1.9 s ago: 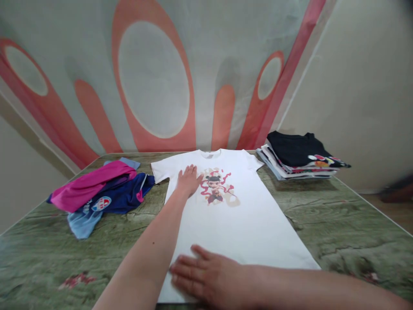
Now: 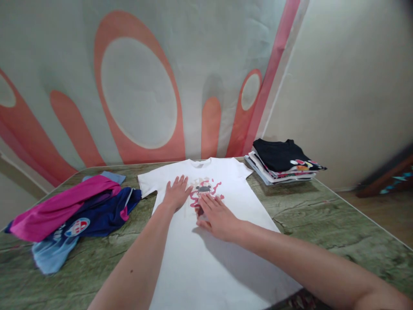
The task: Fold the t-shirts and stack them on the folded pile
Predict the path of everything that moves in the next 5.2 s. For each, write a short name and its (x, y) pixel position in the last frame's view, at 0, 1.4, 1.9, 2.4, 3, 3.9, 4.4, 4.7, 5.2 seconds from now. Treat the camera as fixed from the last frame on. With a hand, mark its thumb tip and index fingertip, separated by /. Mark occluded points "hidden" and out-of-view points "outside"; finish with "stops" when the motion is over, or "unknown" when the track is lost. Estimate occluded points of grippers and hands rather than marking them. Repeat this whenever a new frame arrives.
left hand: (191, 188)/(188, 178) (185, 184)/(180, 177) (191, 170)/(186, 165) (187, 168)/(182, 164) (184, 169)/(184, 163) (185, 193)/(184, 182) (195, 223)/(197, 204) (176, 232)/(179, 210) (173, 236)/(174, 213)
right hand: (200, 222)/(202, 199) (220, 167)/(221, 163) (216, 169)/(218, 163) (215, 166)/(217, 161) (218, 165)/(216, 163) (230, 191)/(227, 180) (225, 222)/(219, 204) (245, 224)/(239, 204) (246, 224)/(240, 204)

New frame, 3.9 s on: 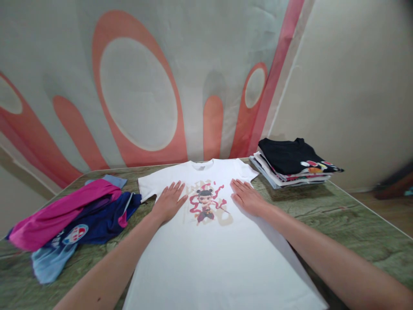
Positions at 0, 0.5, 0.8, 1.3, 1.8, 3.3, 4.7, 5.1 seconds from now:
white t-shirt with cartoon print: (208, 220) (208, 220) (208, 220) (208, 220) (209, 217) (216, 210) (222, 224) (214, 228)
left hand: (186, 197)/(185, 185) (196, 231)/(198, 210) (176, 240)/(179, 216) (172, 245)/(173, 219) (176, 242)/(176, 218) (187, 195)/(182, 184) (171, 228)/(169, 210) (152, 262)/(150, 237)
right hand: (234, 195)/(231, 183) (228, 231)/(221, 210) (250, 233)/(243, 211) (251, 233)/(245, 210) (251, 226)/(245, 205) (232, 195)/(227, 183) (230, 207)/(223, 193) (218, 213)/(209, 198)

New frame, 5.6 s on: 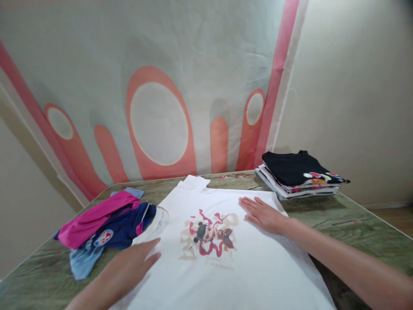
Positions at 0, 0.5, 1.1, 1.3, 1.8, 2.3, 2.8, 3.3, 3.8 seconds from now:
white t-shirt with cartoon print: (221, 241) (216, 228) stops
left hand: (160, 254)/(161, 240) (196, 200)/(195, 191) (190, 198)/(188, 189) unknown
right hand: (247, 217)/(239, 203) (228, 202)/(228, 192) (235, 192)/(235, 185) (238, 190)/(240, 183) (241, 189)/(245, 183) (237, 190)/(237, 180) (237, 192)/(236, 185) (231, 197)/(227, 188) (242, 189)/(244, 182)

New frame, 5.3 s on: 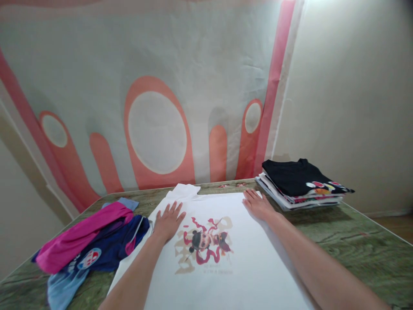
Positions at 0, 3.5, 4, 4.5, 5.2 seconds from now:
right hand: (245, 201)/(245, 193) (247, 196)/(244, 192) (249, 189)/(248, 188) (252, 179)/(252, 180) (232, 183)/(231, 182)

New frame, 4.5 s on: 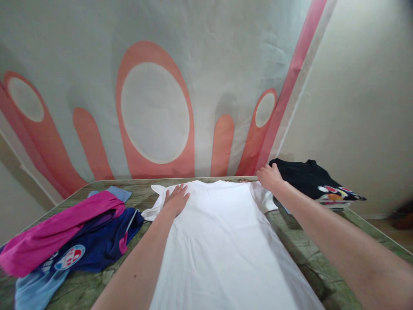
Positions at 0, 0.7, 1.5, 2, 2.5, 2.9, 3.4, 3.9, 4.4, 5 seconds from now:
left hand: (188, 194)/(188, 187) (192, 193)/(191, 186) (197, 191)/(194, 183) (196, 191)/(195, 183) (198, 202)/(194, 192) (213, 220)/(212, 205) (174, 272)/(178, 244) (230, 247)/(230, 228) (188, 273)/(193, 245) (212, 228)/(214, 214)
right hand: (258, 177)/(259, 177) (236, 179)/(234, 178) (226, 188)/(226, 181) (230, 187)/(231, 180) (227, 199)/(229, 190) (232, 216)/(228, 203) (262, 243)/(255, 223) outside (268, 257)/(262, 233) (230, 230)/(228, 214)

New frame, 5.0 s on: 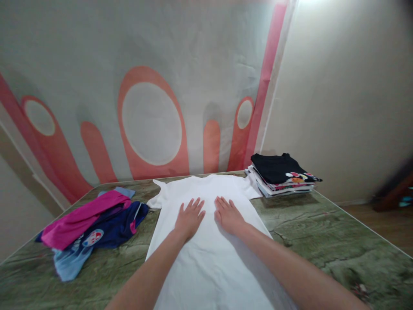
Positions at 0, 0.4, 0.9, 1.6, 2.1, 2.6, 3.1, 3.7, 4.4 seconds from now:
left hand: (203, 213)/(205, 203) (189, 199)/(187, 192) (213, 226)/(212, 212) (222, 254)/(222, 231) outside/(190, 289) (219, 235)/(224, 221) (196, 288)/(203, 255) outside/(175, 272) (200, 206)/(204, 199)
right hand: (217, 213)/(216, 202) (228, 197)/(227, 189) (219, 218)/(217, 206) (226, 250)/(221, 229) (263, 269)/(256, 242) outside (250, 266)/(242, 239) (272, 282)/(262, 251) (204, 218)/(201, 207)

